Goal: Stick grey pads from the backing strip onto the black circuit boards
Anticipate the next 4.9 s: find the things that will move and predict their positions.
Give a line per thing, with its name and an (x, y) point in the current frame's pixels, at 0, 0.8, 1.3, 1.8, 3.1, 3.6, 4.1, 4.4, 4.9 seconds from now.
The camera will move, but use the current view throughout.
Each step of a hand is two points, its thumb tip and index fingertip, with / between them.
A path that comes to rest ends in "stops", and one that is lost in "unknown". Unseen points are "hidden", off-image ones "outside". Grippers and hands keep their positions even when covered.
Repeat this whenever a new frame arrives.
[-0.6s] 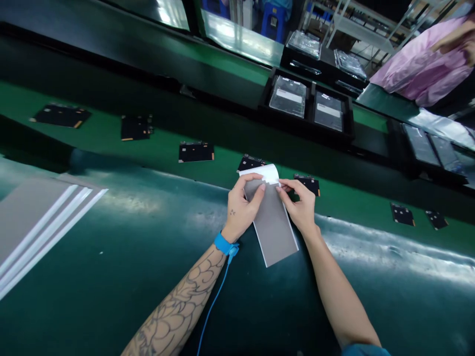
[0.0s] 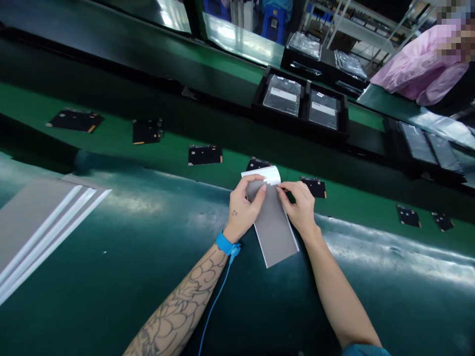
right hand: (280, 190)/(276, 190) (324, 185)/(324, 187) (325, 187)/(326, 188) (287, 188)/(284, 186) (280, 190)/(278, 186) (280, 190)/(278, 189) (316, 179)/(315, 179) (321, 179)/(321, 181) (322, 181)/(324, 182)

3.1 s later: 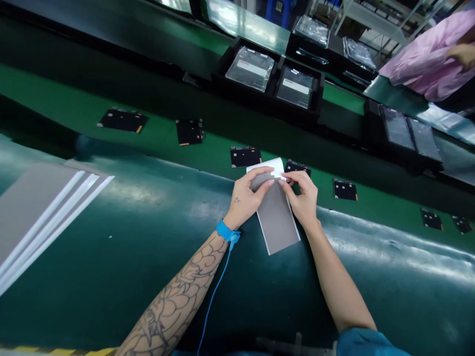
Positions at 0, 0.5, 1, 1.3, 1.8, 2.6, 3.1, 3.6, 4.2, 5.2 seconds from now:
right hand: (282, 181)/(281, 177) (282, 181)/(280, 180) (318, 171)/(317, 172) (323, 172)/(323, 174) (323, 174)/(325, 176) (284, 184)/(279, 182) (283, 183)/(281, 182) (283, 184)/(280, 182) (295, 177)/(292, 178) (351, 182)/(355, 181)

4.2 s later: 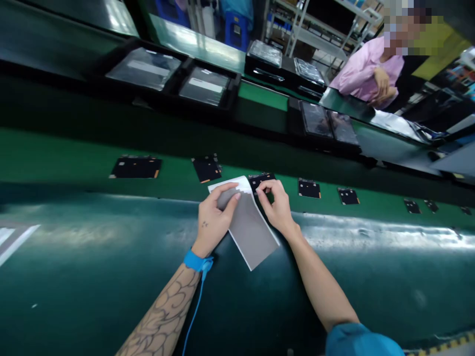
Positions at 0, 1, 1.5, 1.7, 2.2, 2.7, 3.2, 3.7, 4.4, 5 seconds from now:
white backing strip with grey pads: (246, 223) (247, 224) (251, 222) (252, 223) (247, 226) (245, 228) (243, 230) (244, 230) (244, 231) (240, 234)
left hand: (239, 194)/(237, 186) (240, 197)/(235, 187) (241, 198)/(236, 183) (241, 199)/(233, 180) (242, 197)/(238, 184) (242, 198)/(240, 188) (243, 198)/(241, 192) (243, 199)/(241, 193) (244, 199)/(241, 194) (246, 202)/(243, 192)
right hand: (264, 188)/(263, 189) (320, 182)/(323, 180) (251, 192)/(246, 189) (249, 195)/(245, 190) (248, 197)/(243, 195) (248, 198)/(246, 197) (313, 176)/(316, 175) (294, 183)/(294, 184) (292, 187)/(296, 190) (251, 200)/(247, 198)

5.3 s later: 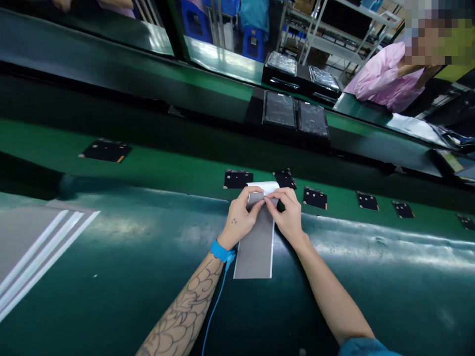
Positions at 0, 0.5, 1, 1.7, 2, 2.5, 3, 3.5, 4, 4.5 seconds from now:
right hand: (268, 198)/(266, 199) (300, 186)/(300, 188) (340, 197)/(339, 199) (343, 191)/(346, 190) (277, 197)/(274, 193) (269, 198)/(267, 198) (270, 199)/(268, 197) (269, 200)/(267, 200) (269, 200)/(267, 202) (276, 195)/(274, 196)

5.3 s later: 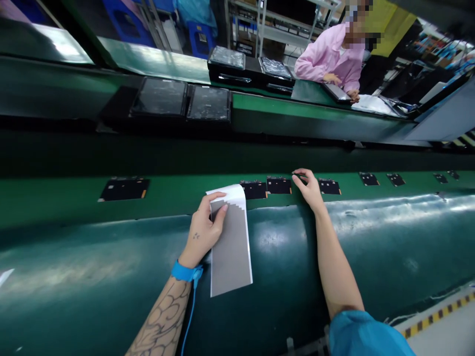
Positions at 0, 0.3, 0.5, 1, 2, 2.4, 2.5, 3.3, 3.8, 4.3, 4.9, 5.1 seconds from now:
black circuit board: (279, 185) (282, 186) (300, 184) stops
left hand: (225, 206)/(224, 197) (225, 206)/(224, 197) (225, 207)/(224, 197) (227, 208)/(224, 194) (228, 209)/(234, 194) (227, 208)/(230, 195) (227, 207)/(229, 196) (228, 209)/(230, 202) (228, 208)/(228, 198) (226, 210)/(232, 197) (228, 207)/(227, 199) (228, 208)/(228, 201)
right hand: (292, 178)/(292, 173) (290, 177)/(290, 180) (290, 179)/(291, 181) (284, 175)/(282, 174) (231, 204)/(232, 207) (257, 183)/(259, 185) (282, 173)/(283, 175) (307, 179)/(309, 181) (254, 189)/(252, 186) (229, 205)/(227, 206) (307, 172)/(308, 175) (311, 179)/(312, 182)

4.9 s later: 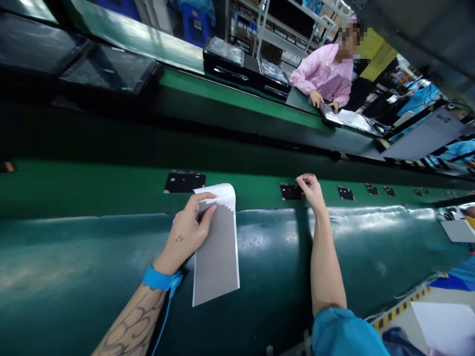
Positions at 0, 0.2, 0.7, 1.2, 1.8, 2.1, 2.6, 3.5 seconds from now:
left hand: (213, 207)/(212, 199) (213, 208)/(213, 200) (212, 208)/(211, 200) (212, 210)/(216, 195) (212, 209)/(222, 197) (213, 208)/(214, 197) (213, 208)/(213, 198) (211, 209)/(217, 192)
right hand: (296, 177)/(297, 179) (299, 183)/(299, 186) (304, 175)/(306, 174) (217, 206)/(210, 205) (219, 203)/(219, 206) (295, 173)/(294, 174) (310, 185)/(311, 188) (212, 206)/(205, 204)

